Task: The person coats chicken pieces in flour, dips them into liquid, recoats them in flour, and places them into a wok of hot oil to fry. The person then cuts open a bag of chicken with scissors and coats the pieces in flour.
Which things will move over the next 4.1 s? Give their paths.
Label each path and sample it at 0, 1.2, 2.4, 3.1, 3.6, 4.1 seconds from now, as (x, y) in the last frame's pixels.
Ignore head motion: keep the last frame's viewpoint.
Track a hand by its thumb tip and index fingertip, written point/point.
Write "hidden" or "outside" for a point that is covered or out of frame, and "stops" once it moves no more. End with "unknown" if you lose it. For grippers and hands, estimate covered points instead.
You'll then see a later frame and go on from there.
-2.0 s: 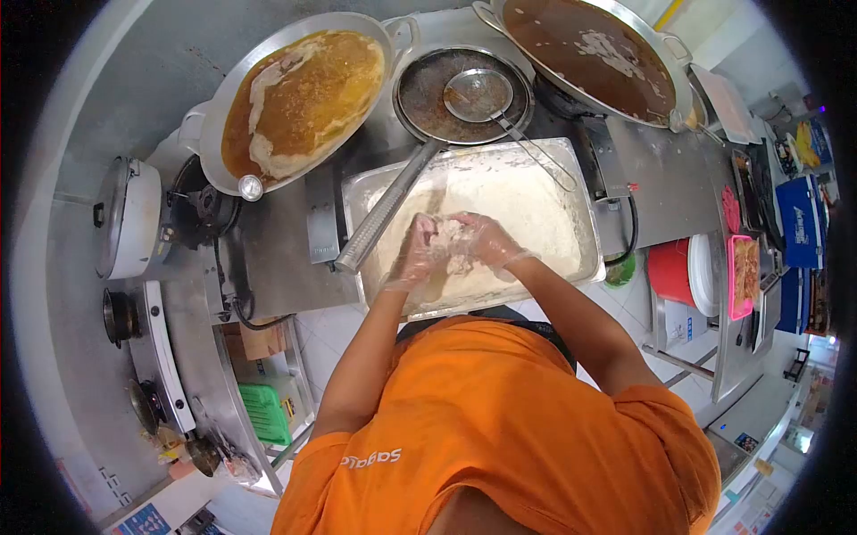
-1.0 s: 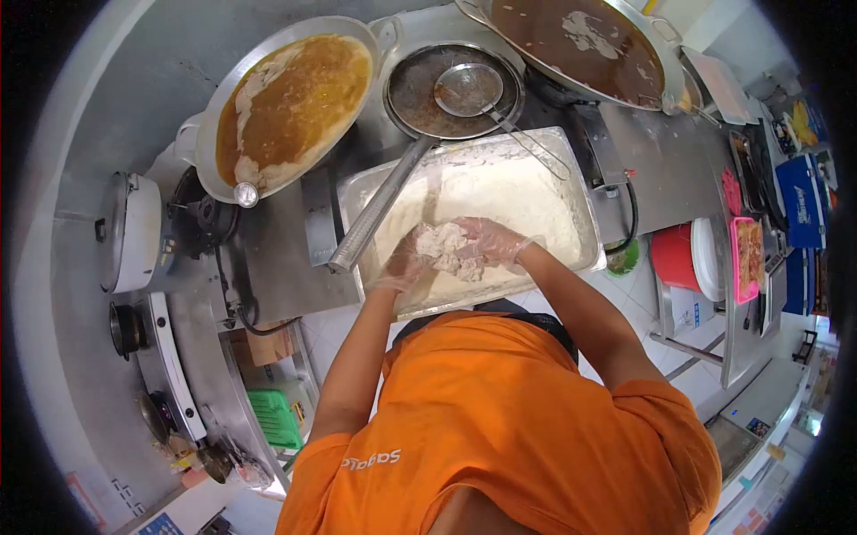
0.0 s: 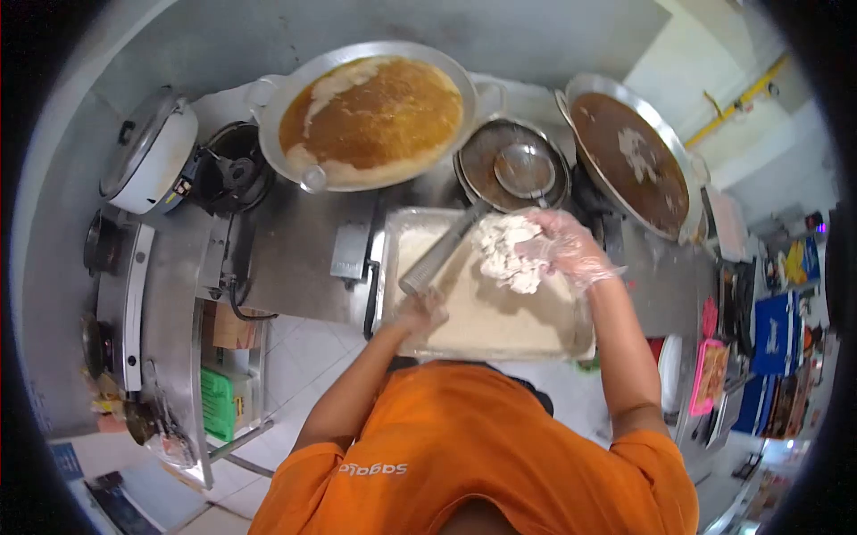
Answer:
flour-coated chicken pieces: hidden hidden hidden (491, 289) (529, 301) (500, 287)
left hand: (439, 314)/(437, 298) (437, 313)/(433, 298) (439, 317)/(434, 302) (478, 293)/(477, 282) (487, 270)/(491, 252) (489, 293)/(494, 272)
right hand: (517, 251)/(510, 228) (429, 104)/(416, 86) (484, 325)/(482, 314) (506, 303)/(505, 289) (520, 312)/(526, 289) (503, 300)/(506, 279)

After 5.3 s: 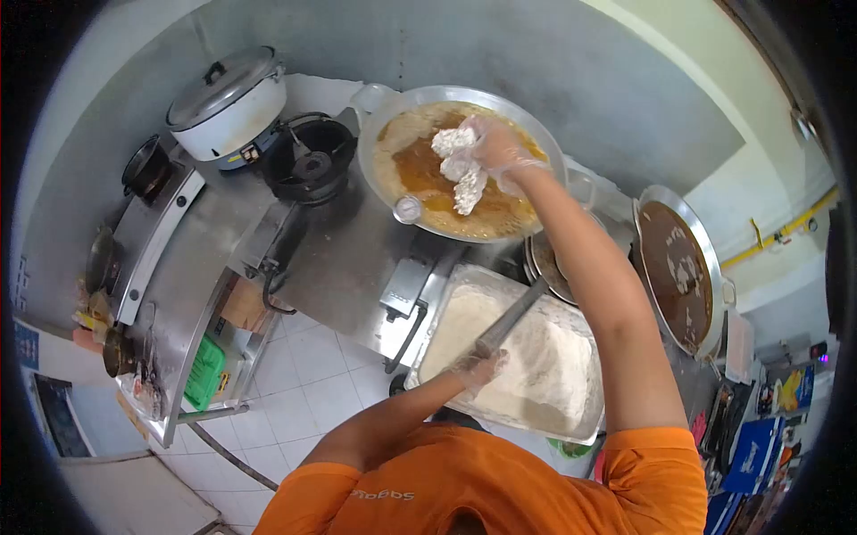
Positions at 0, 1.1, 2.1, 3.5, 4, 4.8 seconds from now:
left hand: (500, 373)/(501, 358) (498, 359)/(499, 354) (411, 411)/(426, 410) outside (124, 489)/(124, 485) (109, 480)/(109, 476)
right hand: (460, 155)/(467, 132) (568, 173)/(567, 183) (540, 366)/(538, 370) (49, 377)/(49, 370) unknown

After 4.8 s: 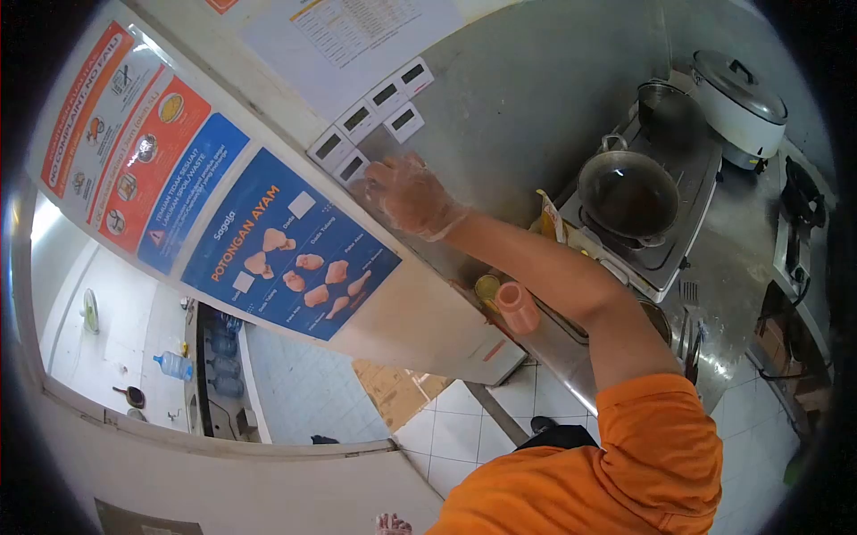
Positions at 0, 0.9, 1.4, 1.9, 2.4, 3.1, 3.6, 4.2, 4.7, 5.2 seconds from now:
left hand: (380, 518)/(386, 512) (522, 491)/(528, 496) (742, 469)/(743, 469) unknown
right hand: (377, 199)/(360, 186) (696, 496)/(692, 492) unknown

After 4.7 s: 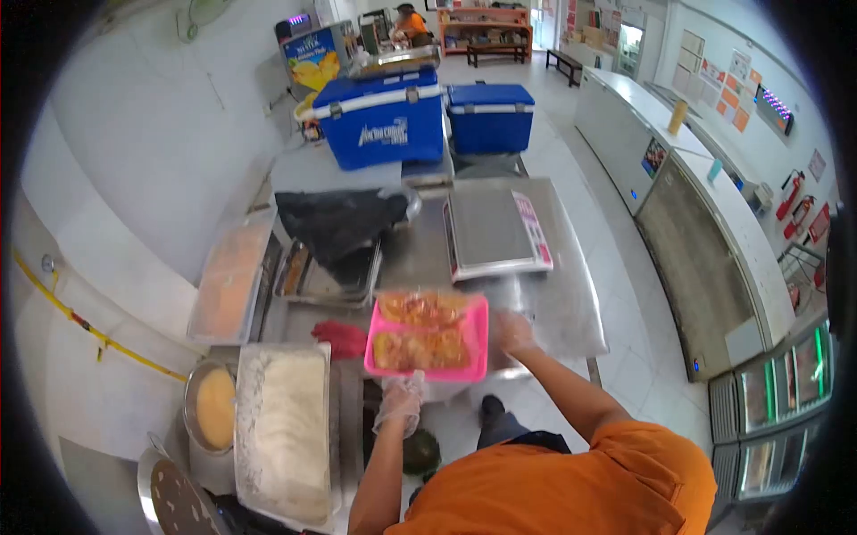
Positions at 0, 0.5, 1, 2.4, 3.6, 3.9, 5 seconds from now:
clear plastic chicken bag: (420, 350) (420, 344) (418, 342) (407, 344) (427, 342) (412, 335) (295, 342)
black-handled scissors: (517, 317) (518, 315) (503, 334) (436, 336) (507, 333) stops
left hand: (417, 378)/(414, 384) (431, 349)/(423, 358) (439, 351)/(434, 360) (433, 352)/(429, 355) (407, 345)/(398, 330) (394, 331)/(389, 321) (324, 386)/(287, 357)
right hand: (497, 326)/(498, 325) (525, 314)/(526, 311) (500, 334)/(492, 328) (434, 330)/(439, 338) (455, 343)/(454, 336) (420, 355)/(431, 351) (335, 347)/(340, 336)

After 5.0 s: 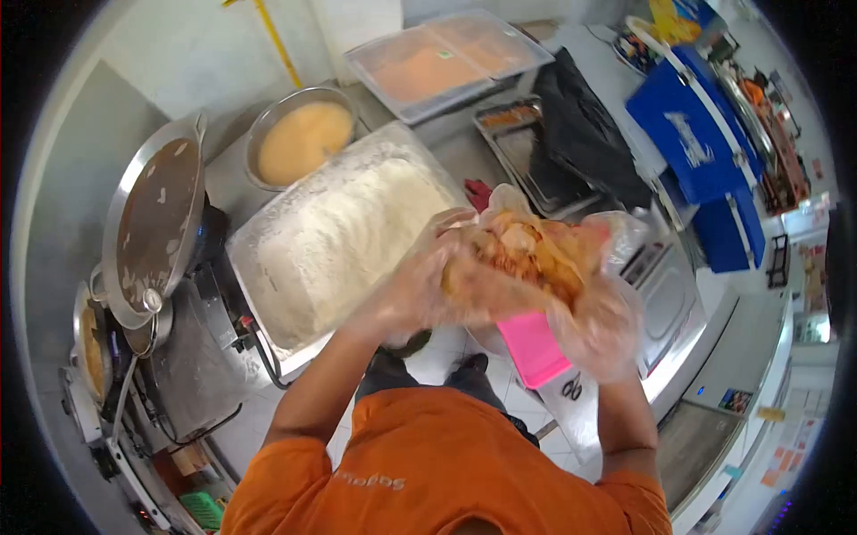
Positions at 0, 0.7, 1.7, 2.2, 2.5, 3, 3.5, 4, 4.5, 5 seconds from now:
clear plastic chicken bag: (529, 257) (356, 252) (364, 225) (373, 215) (347, 205) (374, 216) (371, 212) (372, 196) (429, 205) (404, 327)
left hand: (481, 311)/(481, 237) (229, 246)/(241, 232) (308, 225)/(317, 224) (346, 227)/(342, 233) (306, 198)/(320, 205) (324, 232)/(323, 234) (313, 225)/(320, 227) (282, 213)/(300, 201) (346, 260)/(354, 251) (298, 309)/(288, 297)
right hand: (555, 317)/(578, 321) (312, 228)/(298, 199) (341, 207)/(349, 195) (339, 201)/(359, 199) (298, 227)/(318, 225) (348, 193)/(361, 190) (345, 202)/(355, 198) (348, 183)/(355, 185) (369, 218)/(378, 198) (408, 350)/(419, 331)

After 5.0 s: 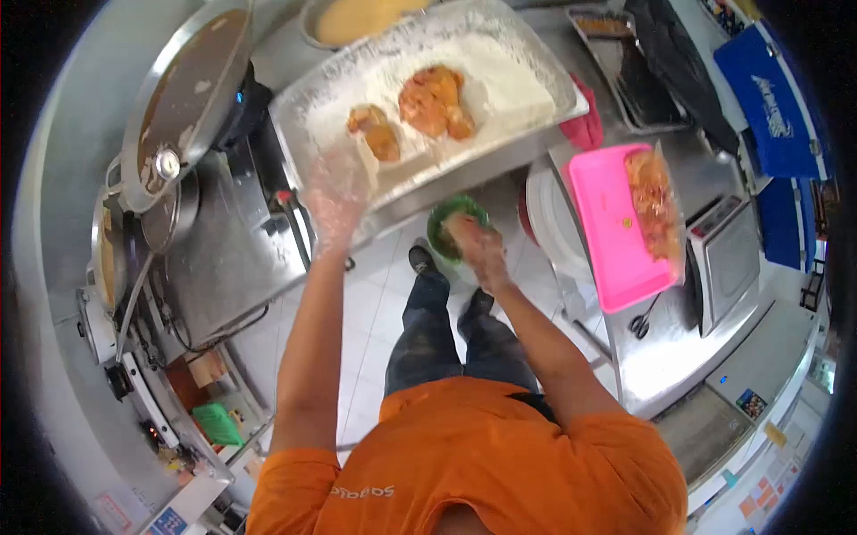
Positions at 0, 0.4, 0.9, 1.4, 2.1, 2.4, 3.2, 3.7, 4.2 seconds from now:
clear plastic chicken bag: (655, 205) (655, 205) (654, 211) (635, 205) (628, 215) (624, 217) (627, 206) (622, 200) (618, 199)
black-handled scissors: (644, 317) (644, 317) (645, 322) (668, 321) (662, 276) (661, 279) (659, 338) (663, 351) (663, 351)
left hand: (354, 166)/(343, 151) (347, 179)/(335, 166) (668, 237)/(688, 212) (663, 220)/(665, 216) (661, 224)/(658, 221) (658, 224)/(654, 222) (664, 248)/(684, 243) (659, 239)/(660, 236) (654, 233)/(654, 229)
right hand: (472, 247)/(487, 226) (532, 283)/(561, 250) (645, 329)/(651, 329) (665, 341)/(669, 324) (663, 296)/(663, 279) (663, 292)/(664, 268) (655, 353)/(654, 351) (642, 262)/(652, 246) (648, 265)/(658, 245)

